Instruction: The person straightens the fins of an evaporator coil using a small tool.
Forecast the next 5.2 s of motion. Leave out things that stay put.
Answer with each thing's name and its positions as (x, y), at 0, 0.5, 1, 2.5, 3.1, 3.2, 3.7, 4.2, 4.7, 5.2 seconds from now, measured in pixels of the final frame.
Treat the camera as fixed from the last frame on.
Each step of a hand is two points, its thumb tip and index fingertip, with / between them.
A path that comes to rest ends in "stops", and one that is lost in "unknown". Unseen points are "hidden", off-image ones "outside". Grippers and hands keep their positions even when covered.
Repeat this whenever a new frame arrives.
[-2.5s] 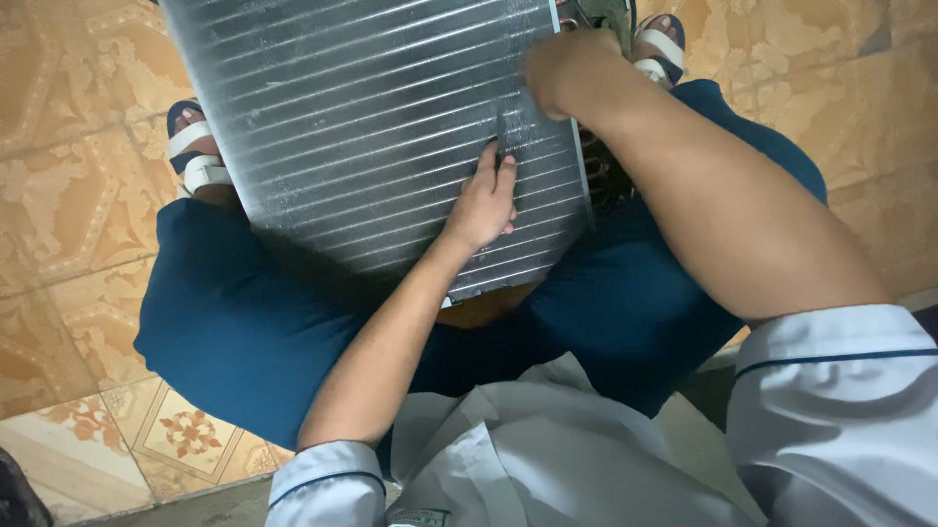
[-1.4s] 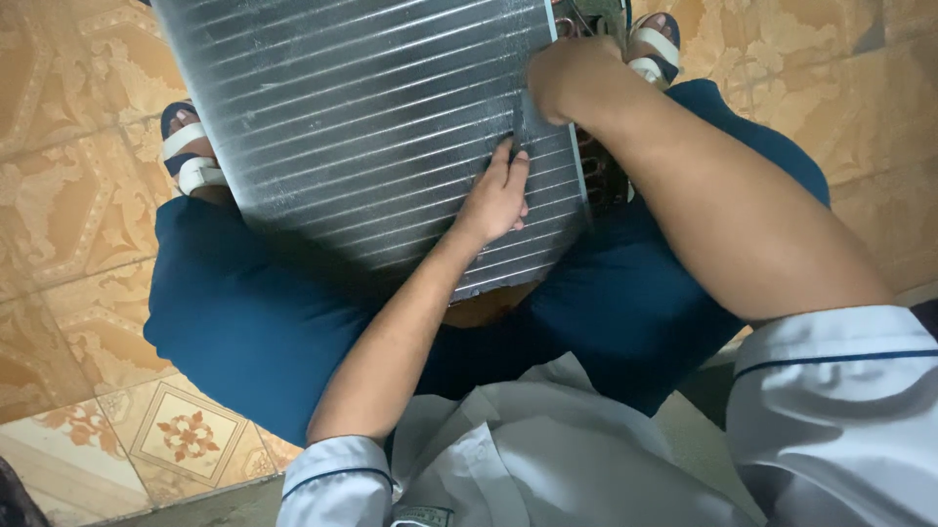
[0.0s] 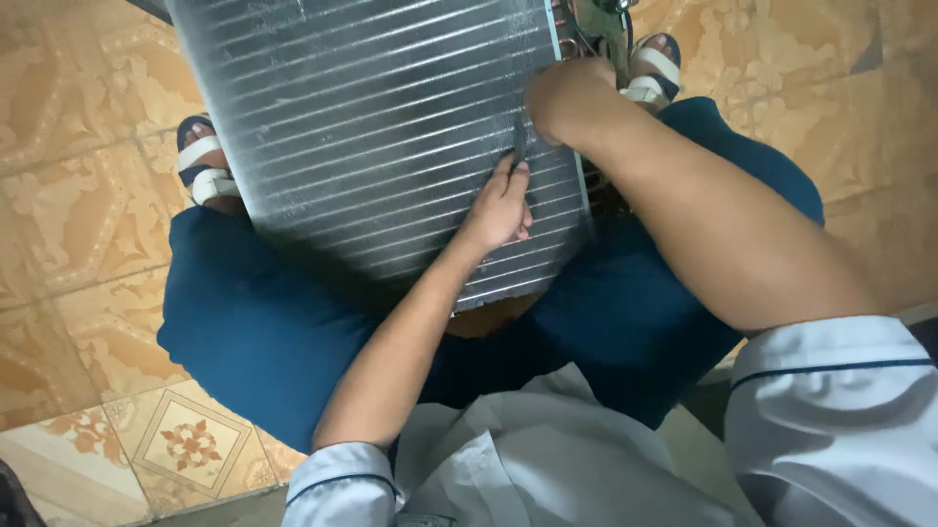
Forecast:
narrow gray metal blade: (519, 146) (512, 143) (519, 132) (489, 123) (469, 195) (477, 193) (487, 205) (490, 207) (492, 205) (497, 199)
wide flat metal scraper: hidden hidden (541, 95) (534, 104) (545, 167) (547, 165) (527, 174) (519, 175) stops
left hand: (519, 166)/(519, 158) (513, 168)/(505, 157) (519, 165)/(515, 139) (492, 171)/(490, 130) (465, 235)/(459, 213) (470, 232)/(467, 209) (479, 242)/(478, 210) (485, 218)/(494, 216) (496, 223)/(489, 216) (496, 222)/(486, 202)
right hand: (567, 127)/(566, 114) (570, 119)/(570, 114) (583, 107)/(581, 106) (561, 129)/(574, 122) (580, 185)/(582, 186) (579, 181)/(584, 179) (569, 183)/(565, 189) (558, 194)/(535, 157) (557, 183)/(548, 175) (548, 183)/(542, 189)

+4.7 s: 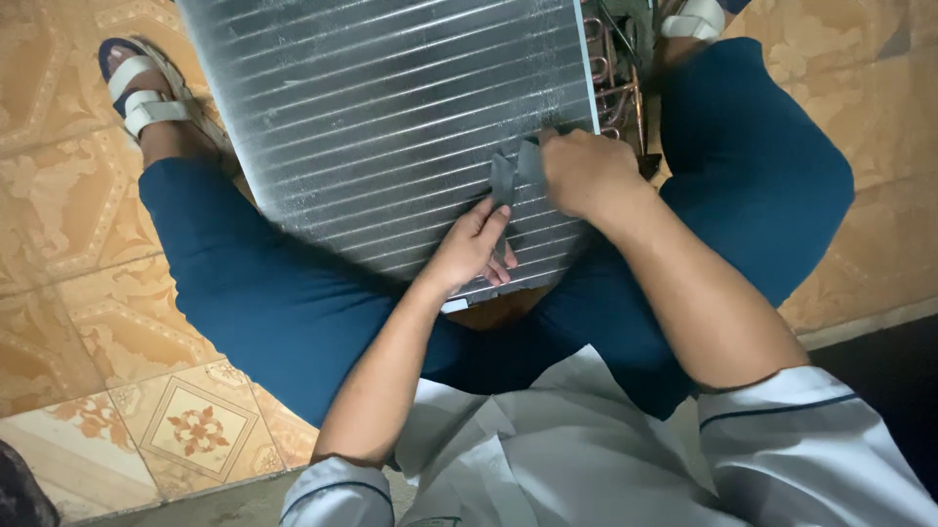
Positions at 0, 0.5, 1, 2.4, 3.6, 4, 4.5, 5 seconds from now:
narrow gray metal blade: (501, 190) (507, 185) (507, 182) (501, 169) (516, 172) stops
wide flat metal scraper: (532, 161) (526, 159) (517, 158) (588, 106) (558, 132) (553, 136) stops
left hand: (506, 210)/(498, 202) (506, 209)/(495, 188) (506, 207)/(498, 184) (501, 187)/(495, 163) (516, 188)/(509, 164) stops
right hand: (569, 170)/(560, 161) (560, 170)/(554, 175) (543, 172)/(536, 175) (638, 148)/(630, 114) (596, 163)/(605, 130) (602, 157)/(610, 142) (601, 144)/(599, 125) (605, 141)/(597, 136)

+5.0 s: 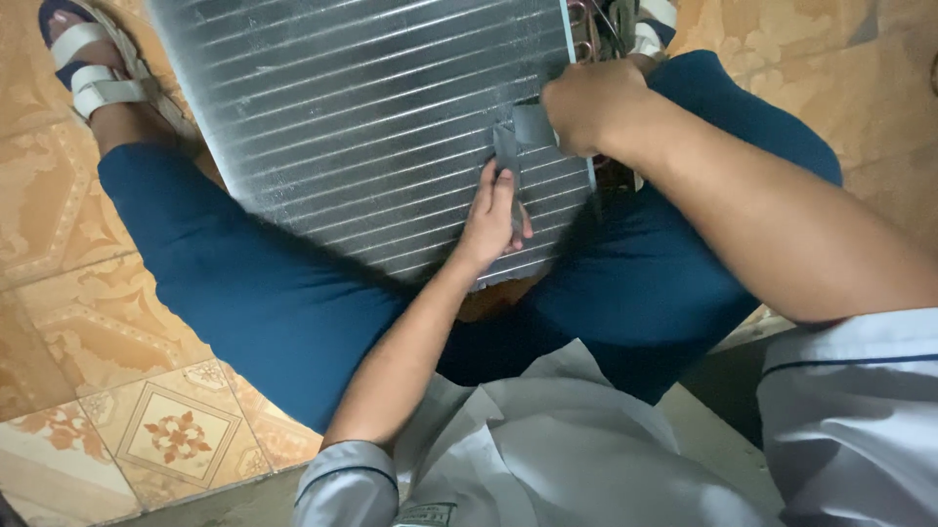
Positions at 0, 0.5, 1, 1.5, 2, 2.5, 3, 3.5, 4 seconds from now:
narrow gray metal blade: (507, 158) (507, 159) (507, 162) (510, 161) (511, 163) (492, 151) (479, 135) (496, 137) (510, 141)
wide flat metal scraper: (535, 124) (530, 129) (541, 110) (539, 121) (540, 125) (543, 121) (547, 93) stops
left hand: (504, 172)/(504, 153) (508, 174)/(504, 156) (507, 178)/(506, 158) (511, 182)/(512, 160) (513, 185)/(506, 165) (496, 169)/(489, 145) (485, 158)/(474, 133) (496, 162)/(492, 137) (512, 176)/(504, 143)
right hand: (593, 130)/(585, 125) (577, 145)/(573, 137) (582, 136)/(579, 104) (580, 149)/(588, 122) (588, 149)/(584, 127) (597, 134)/(599, 123) (602, 116)/(600, 104) (588, 110)/(598, 94) (609, 105)/(603, 103)

